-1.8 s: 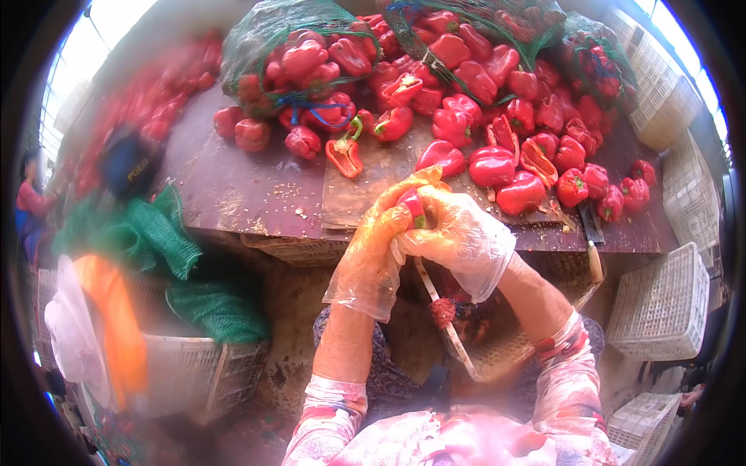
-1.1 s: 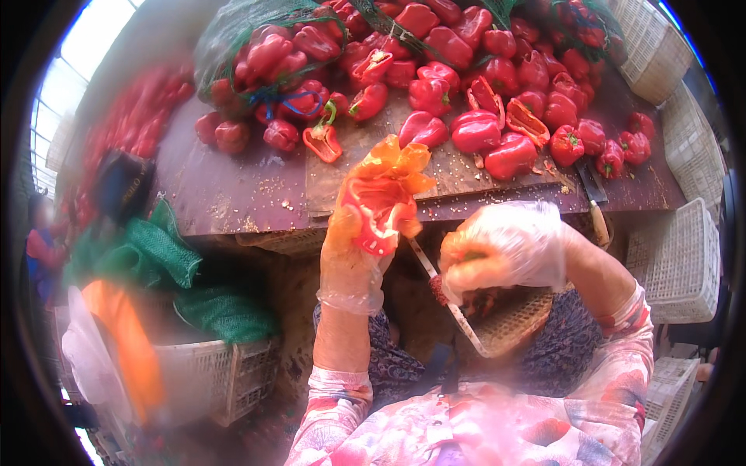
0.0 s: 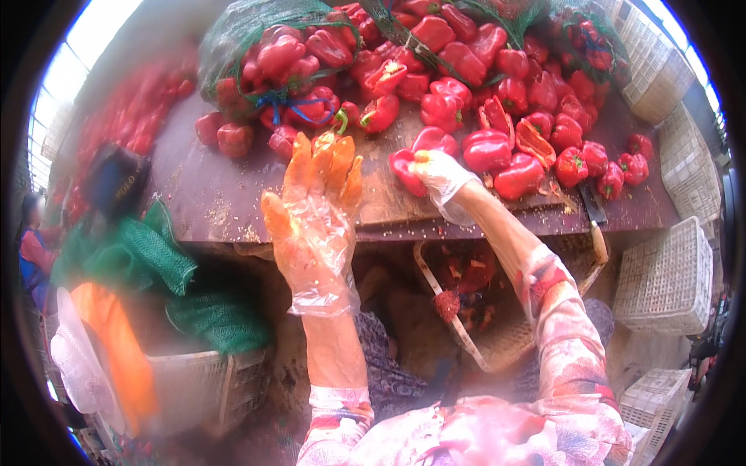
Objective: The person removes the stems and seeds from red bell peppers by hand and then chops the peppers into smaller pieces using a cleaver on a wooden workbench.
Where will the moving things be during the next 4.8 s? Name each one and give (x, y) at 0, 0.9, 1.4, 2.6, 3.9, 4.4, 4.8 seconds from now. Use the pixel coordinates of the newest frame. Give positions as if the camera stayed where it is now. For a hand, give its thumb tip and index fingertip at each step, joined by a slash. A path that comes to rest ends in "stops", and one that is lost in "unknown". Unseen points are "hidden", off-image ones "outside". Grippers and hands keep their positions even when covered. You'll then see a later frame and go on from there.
red bell pepper half: (408, 171) (453, 153) (453, 153) (453, 153) (453, 153) (453, 153) (446, 137)
red bell pepper half with stem: (330, 152) (330, 152) (329, 167) (349, 250) (426, 170) (508, 188) (485, 174)
left hand: (255, 199)/(301, 148) (216, 216)/(255, 167) (222, 215)/(256, 165) (347, 201)/(370, 163) (294, 198)/(329, 154) (322, 178)/(336, 146) (340, 171)/(352, 142)
right hand: (401, 168)/(398, 164) (352, 158)/(360, 156) (343, 170)/(357, 174) (377, 238)/(359, 217) (420, 203)/(408, 179) (465, 131)/(464, 116) (441, 125)/(432, 122)

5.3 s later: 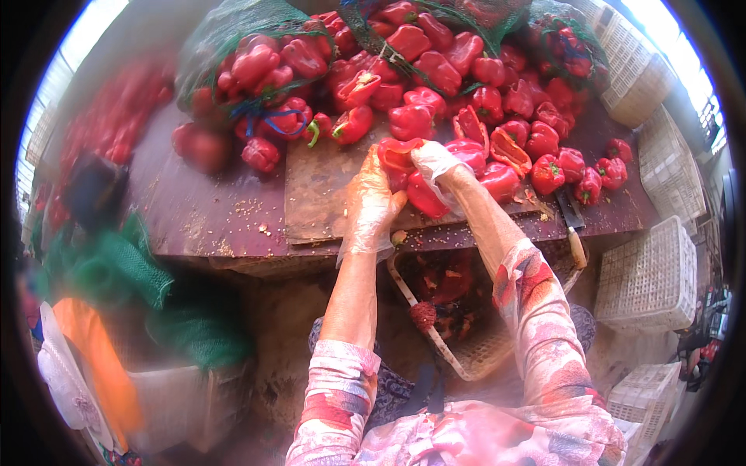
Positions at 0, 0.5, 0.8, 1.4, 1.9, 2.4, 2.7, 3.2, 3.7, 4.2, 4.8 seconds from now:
red bell pepper half: (400, 155) (566, 181) (677, 310) hidden hidden hidden hidden hidden hidden hidden hidden
red bell pepper half with stem: (427, 196) (533, 225) (657, 348) hidden hidden hidden hidden hidden hidden hidden hidden
red bell pepper half: (396, 176) (510, 189) (661, 311) hidden hidden hidden hidden hidden hidden hidden hidden
red bell pepper half: (467, 155) (467, 155) (467, 155) (467, 155) (442, 149) (438, 189) (444, 191) (578, 262) hidden hidden hidden
red bell pepper half: (499, 182) (499, 182) (499, 182) (499, 182) (499, 182) (499, 182) (499, 182) (499, 182) (499, 182) (480, 183) (477, 214)
left hand: (408, 184)/(397, 150) (437, 190)/(431, 150) (442, 184)/(431, 159) (436, 204)/(432, 175) (432, 204)/(429, 171) (410, 180)/(417, 168) (436, 199)/(430, 166) (497, 232)/(492, 197) (448, 205)/(449, 173) (451, 207)/(451, 177) (472, 214)/(474, 202)
right hand: (406, 153)/(400, 153) (532, 171)/(522, 165) (680, 316)/(681, 305) (601, 243)/(606, 217) (457, 151)/(452, 124) (460, 165)/(446, 158) (462, 190)/(466, 165) (580, 256)/(577, 239) (662, 349)/(664, 334) (501, 184)/(489, 160) (504, 210)/(505, 179)

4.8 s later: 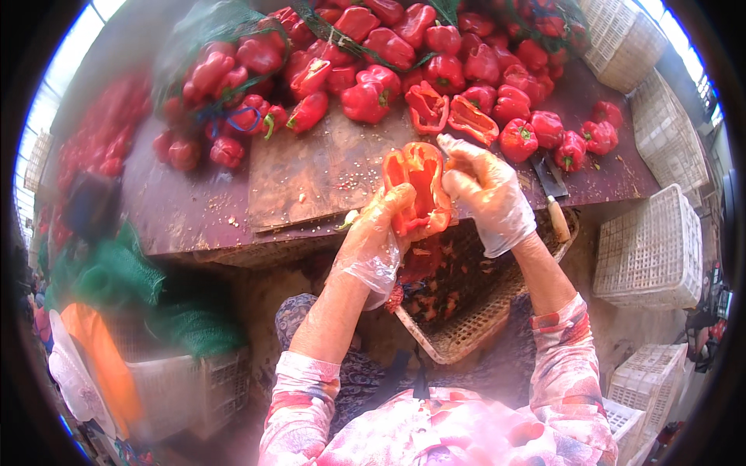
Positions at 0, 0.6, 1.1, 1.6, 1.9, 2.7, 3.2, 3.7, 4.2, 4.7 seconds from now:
red bell pepper half: (417, 189) (442, 203) (418, 173) (444, 162) (425, 181) (617, 223) hidden hidden hidden hidden
left hand: (407, 189)/(417, 177) (444, 219)/(451, 184) (416, 192)/(416, 163) (378, 161)/(396, 149) (388, 154)/(407, 148) (268, 156)/(304, 133) (411, 364)/(300, 115) unknown
right hand: (449, 182)/(449, 148) (483, 162)/(482, 151) (463, 181)/(455, 159) (470, 172)/(472, 168) (416, 165)/(413, 153) (635, 226)/(626, 215) (663, 368)/(666, 364) (628, 293)/(631, 281) (619, 255)/(617, 238) (507, 174)/(511, 165)

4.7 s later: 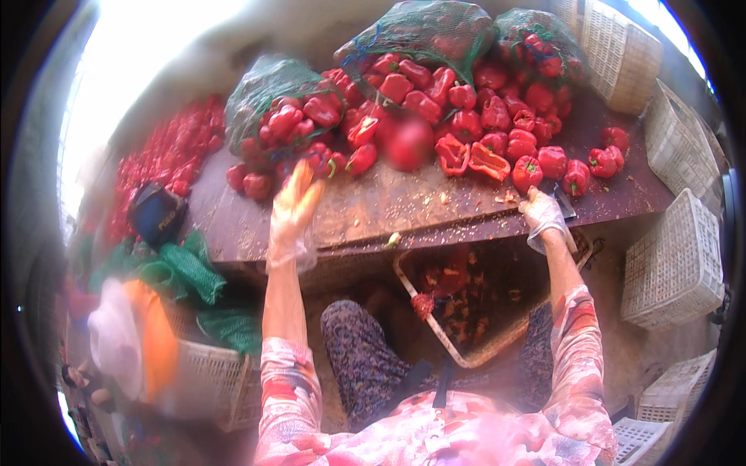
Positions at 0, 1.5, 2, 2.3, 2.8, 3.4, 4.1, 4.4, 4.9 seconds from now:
red bell pepper half: (488, 162) (493, 175) (521, 166) (505, 192) (440, 195) (461, 201) (400, 194) (419, 224) (451, 218)
red bell pepper piece: hidden hidden hidden hidden hidden hidden (481, 160) (453, 224) (456, 221)
wooden cutting board: (414, 198) (417, 215) stops
left hand: (320, 194)/(304, 166) (441, 226)/(442, 204) (468, 238)/(472, 219) (467, 224)/(470, 206) (407, 189)/(439, 184) (443, 205)/(460, 206) (379, 186)/(416, 181) (404, 213)/(427, 210) (446, 216)/(454, 209)
right hand: (525, 203)/(530, 195) (507, 190)/(506, 188) (539, 166)/(532, 165) (527, 181)/(521, 180) (481, 204)/(476, 192) (446, 241)/(446, 240) (480, 165)/(476, 163) (463, 202)/(452, 200) (463, 236)/(471, 209)

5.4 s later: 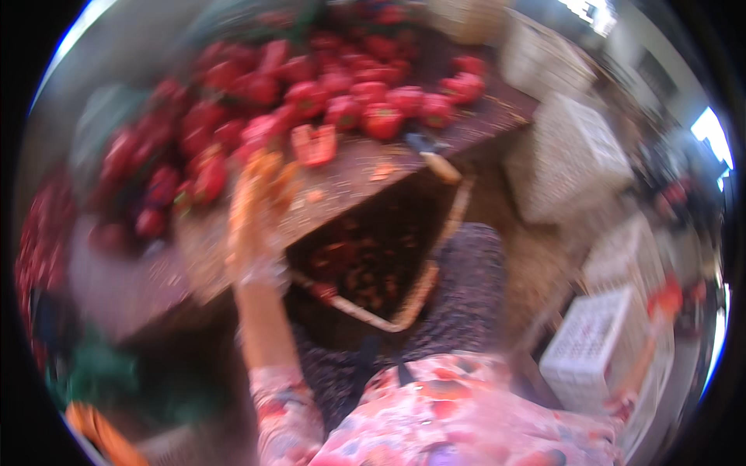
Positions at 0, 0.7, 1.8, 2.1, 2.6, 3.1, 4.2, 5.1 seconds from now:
split red bell pepper: (314, 144) (314, 146) (187, 251) (204, 233) (208, 263) (201, 275) (207, 283) (219, 284)
red bell pepper: (266, 132) (266, 132) (239, 184) (212, 190) (244, 193) (231, 211) (167, 271) (165, 272)
left hand: (241, 182)/(247, 162) (205, 200)/(210, 179) (161, 239)/(182, 211) (181, 217)/(192, 191) (189, 233)/(205, 211) (186, 238)/(195, 217) (188, 254)/(198, 240) (177, 246)/(186, 241)
right hand: (649, 290)/(654, 272) (320, 143)/(331, 142) (256, 185)/(246, 168) (236, 221)/(213, 193) (265, 202)/(246, 173) (240, 217)/(224, 194) (215, 266)/(191, 246) (263, 248)/(239, 225)

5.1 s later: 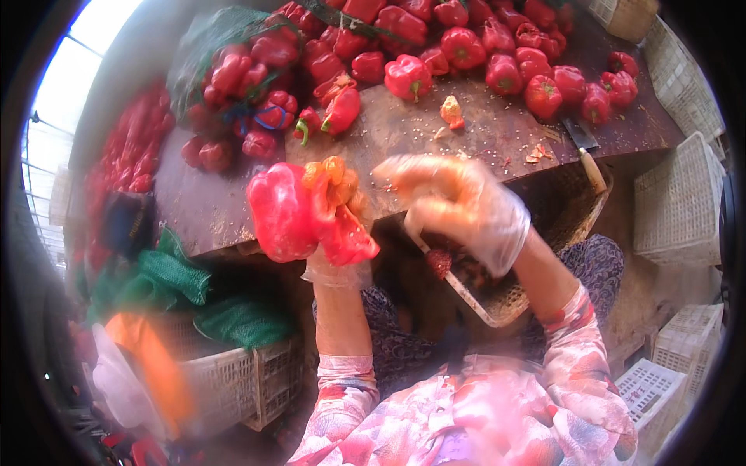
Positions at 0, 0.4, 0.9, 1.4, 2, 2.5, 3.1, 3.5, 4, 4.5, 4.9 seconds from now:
split red bell pepper: (346, 236) (383, 206) (502, 130) (683, 206) hidden hidden hidden hidden hidden hidden hidden
red bell pepper: (282, 212) (405, 181) (477, 97) (683, 198) hidden hidden hidden hidden hidden hidden hidden
red bell pepper half with stem: (342, 112) (342, 112) (342, 112) (342, 112) (342, 112) (342, 112) (342, 112) (385, 121) (446, 143) (495, 138) (498, 153)
left hand: (303, 183)/(318, 179) (373, 176)/(364, 150) (325, 191)/(327, 139) (342, 156)/(346, 138) (451, 99)/(440, 82) (526, 207)/(529, 191) (426, 148)/(430, 144) (393, 132)/(388, 108) (417, 132)/(437, 132) (483, 152)/(480, 129) (503, 185)/(492, 140)
right hand: (411, 209)/(387, 174) (414, 183)/(401, 160) (508, 120)/(487, 80) (696, 213)/(695, 200) (677, 403)/(680, 401) (576, 137)/(564, 120) (491, 144)/(483, 137) (479, 150)/(473, 144) (474, 153)/(465, 138) (487, 163)/(471, 148) (505, 137)/(486, 145)

